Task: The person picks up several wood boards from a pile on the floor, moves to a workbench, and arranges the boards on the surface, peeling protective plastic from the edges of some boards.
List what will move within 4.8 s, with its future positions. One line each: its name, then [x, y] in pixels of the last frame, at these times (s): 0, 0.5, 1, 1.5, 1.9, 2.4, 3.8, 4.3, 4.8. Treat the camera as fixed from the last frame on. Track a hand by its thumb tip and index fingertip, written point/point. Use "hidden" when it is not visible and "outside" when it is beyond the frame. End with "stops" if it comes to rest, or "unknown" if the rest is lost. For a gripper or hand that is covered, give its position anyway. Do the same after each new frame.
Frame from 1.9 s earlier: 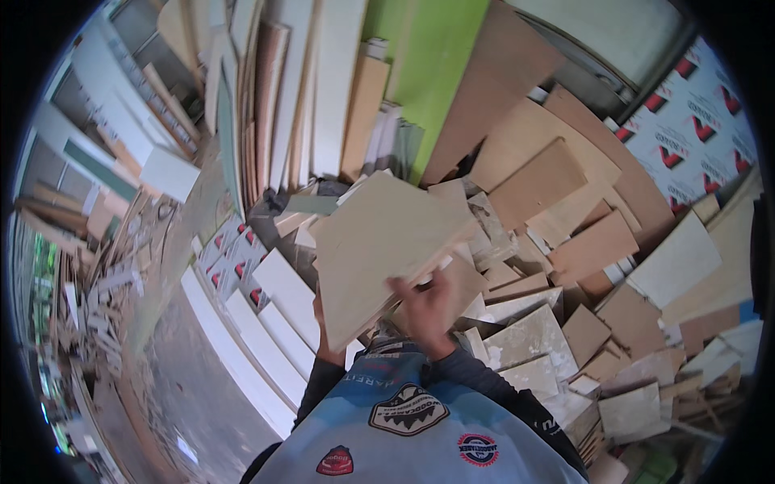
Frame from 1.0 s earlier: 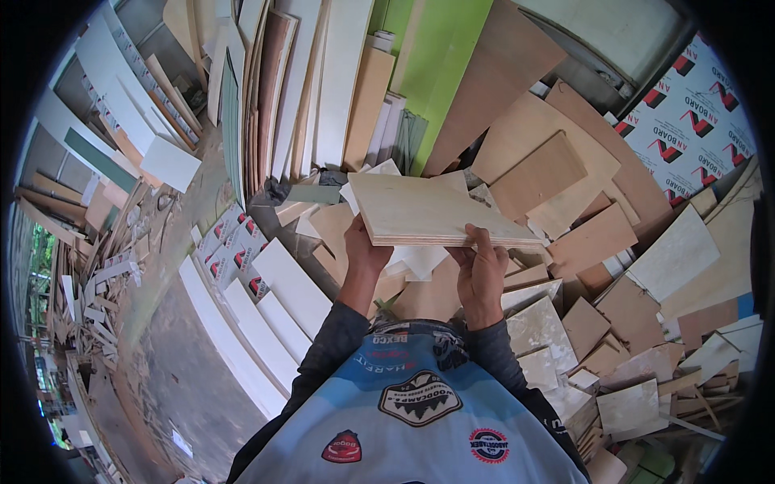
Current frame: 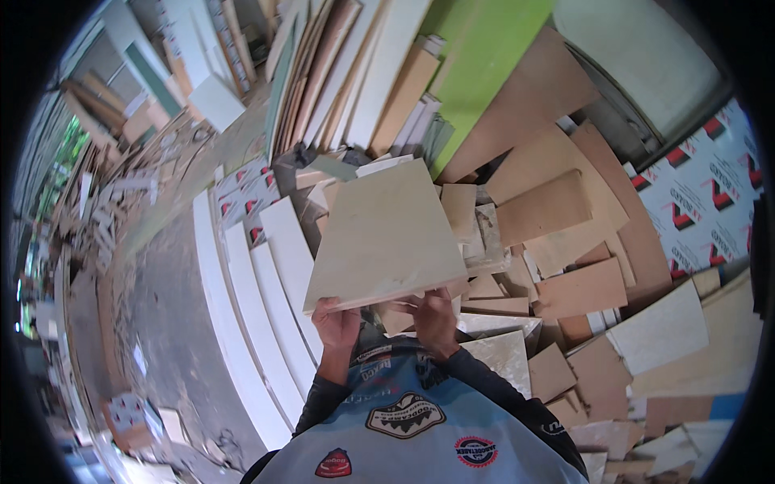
light plywood board: [387, 240] [338, 310] [328, 375] [300, 430] [277, 414] [206, 385] [98, 362] [86, 361] [72, 346]
left hand: [334, 302]/[335, 277] [326, 408]/[310, 374] [363, 437]/[345, 414] [356, 467]/[297, 460] [332, 446]/[284, 443] [225, 409]/[196, 403] [98, 375]/[97, 375] [89, 366]/[89, 365] [77, 368]/[78, 364]
right hand: [433, 291]/[426, 267] [403, 285]/[393, 287] [383, 347]/[373, 352] [350, 407]/[345, 414] [328, 397]/[329, 399] [251, 364]/[259, 364] [119, 358]/[123, 365] [91, 346]/[94, 344] [72, 327]/[74, 331]

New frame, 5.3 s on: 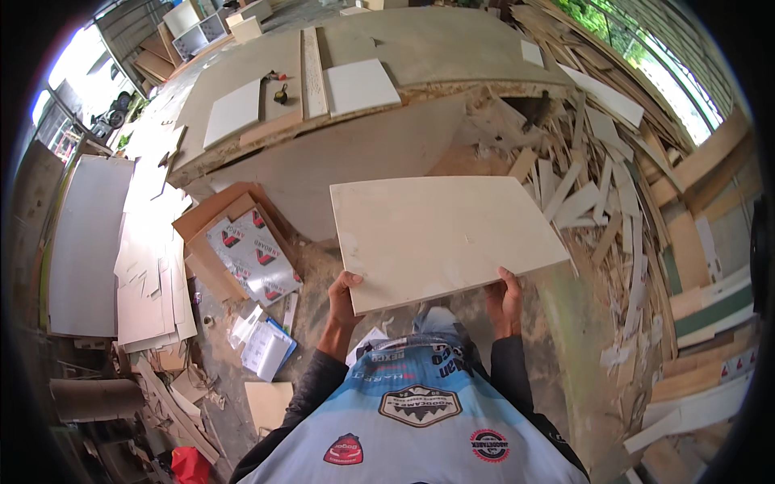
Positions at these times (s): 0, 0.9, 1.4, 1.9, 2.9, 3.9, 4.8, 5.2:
light plywood board: [442, 237] [451, 91] [438, 85] [394, 82] [388, 73] stops
white laminated panel: [361, 86] [354, 85] [327, 71] [283, 94] [308, 66] [533, 57] stops
left hand: [353, 276]/[372, 260] [358, 119]/[359, 127] [303, 123]/[304, 124] [272, 146]/[272, 146] [301, 106]/[300, 106] [497, 75]/[499, 79] [465, 154]/[464, 157] [437, 148]/[432, 150]
right hand: [504, 268]/[502, 254] [488, 114]/[487, 111] [471, 101]/[469, 99] [412, 97]/[411, 96] [394, 88]/[394, 102] [550, 84]/[550, 84] [547, 123]/[549, 125] [551, 115]/[551, 119]

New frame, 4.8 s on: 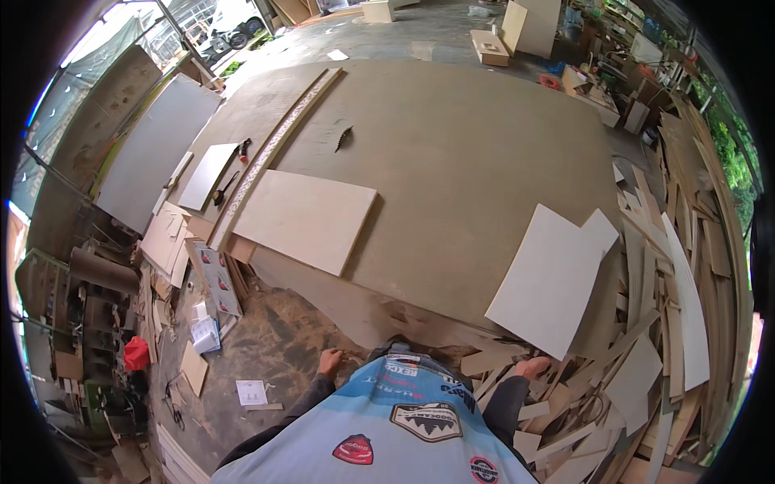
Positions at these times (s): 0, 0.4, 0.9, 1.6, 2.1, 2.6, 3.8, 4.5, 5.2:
light plywood board: [305, 218] [305, 218] [305, 218] [308, 207] [316, 197] [323, 185] [330, 172] [335, 164] [338, 152]
left hand: [343, 349]/[347, 348] [311, 329]/[313, 324] [270, 256]/[284, 223] [271, 240]/[293, 210] [278, 233]/[299, 199] [282, 219]/[302, 187] [284, 208]/[305, 176] [289, 198]/[310, 168] unknown
right hand: [543, 352]/[551, 350] [541, 358]/[543, 357] [371, 296]/[383, 286] [344, 271]/[355, 251] [352, 258]/[362, 238] [359, 243]/[369, 223] [364, 229]/[372, 210] [370, 220]/[378, 201] [374, 208]/[382, 190]

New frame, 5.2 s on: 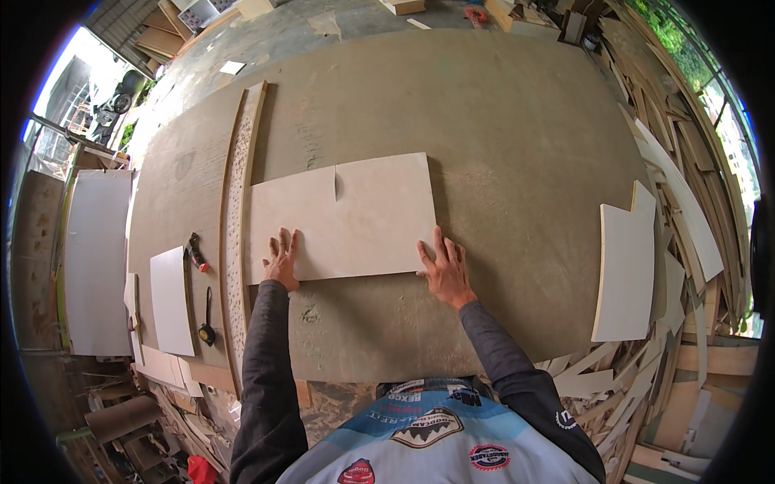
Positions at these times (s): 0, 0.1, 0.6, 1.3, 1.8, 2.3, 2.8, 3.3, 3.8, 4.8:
light plywood board: [341, 220] [342, 218] [341, 205] [340, 191] [340, 181] [340, 172] [340, 165] [381, 147] [401, 142] [436, 167]
cut square plywood piece: hidden hidden hidden hidden hidden hidden hidden [295, 169] [301, 142] [298, 118]
right hand: [421, 270]/[421, 244] [421, 268]/[421, 242] [419, 257]/[419, 228] [418, 241]/[417, 213] [417, 229]/[417, 201] [415, 218]/[416, 191] [415, 211]/[415, 184] [421, 195]/[428, 168] [447, 196]/[448, 178] [446, 161]/[465, 128]

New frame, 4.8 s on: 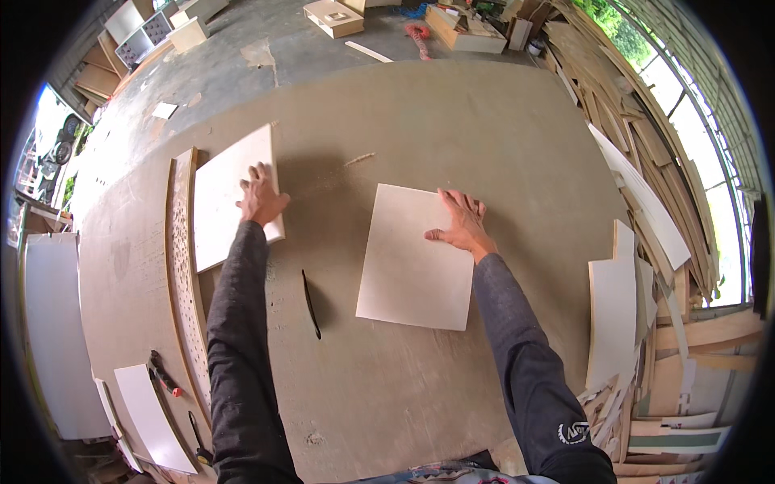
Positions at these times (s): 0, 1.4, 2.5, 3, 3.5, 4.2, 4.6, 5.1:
light plywood board: [419, 257] [450, 450] [416, 396] [426, 414] [375, 453] [300, 414] [286, 405] [279, 389]
cut square plywood piece: [237, 198] [439, 427] [525, 290] stops
left hand: [282, 198]/[255, 164] outside/[380, 479] [382, 415]/[342, 395] [393, 438]/[356, 436] [397, 478]/[399, 473] [340, 439]/[320, 434] [318, 433]/[299, 409] [316, 416]/[293, 389]
right hand: [425, 239]/[441, 192] [527, 414]/[499, 391] [533, 309]/[517, 319] [460, 424]/[460, 404] [399, 435]/[382, 423] [356, 426]/[346, 400] [345, 421]/[339, 393] [360, 406]/[355, 395]

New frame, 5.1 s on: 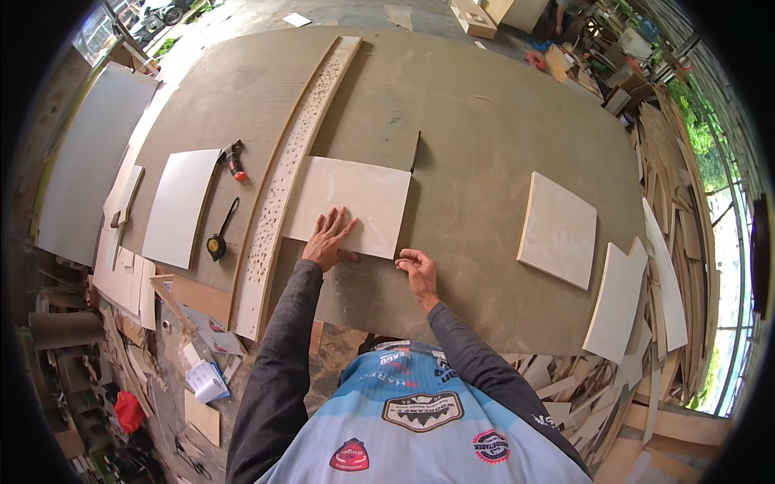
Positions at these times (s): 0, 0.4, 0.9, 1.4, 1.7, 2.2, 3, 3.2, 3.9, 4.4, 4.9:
light plywood board: [349, 206] [349, 200] [350, 197] [350, 195] [350, 193] [353, 184] [362, 158] [365, 150] [375, 120] [382, 102] [385, 93]
right hand: [402, 261]/[401, 252] [406, 263]/[402, 257] [412, 267]/[407, 262] [441, 274]/[437, 268] [464, 279]/[462, 273] [463, 280]/[462, 276] [461, 282]/[459, 280] [460, 282]/[458, 281] [460, 287]/[459, 284] [458, 294]/[459, 291] [444, 291]/[453, 287]

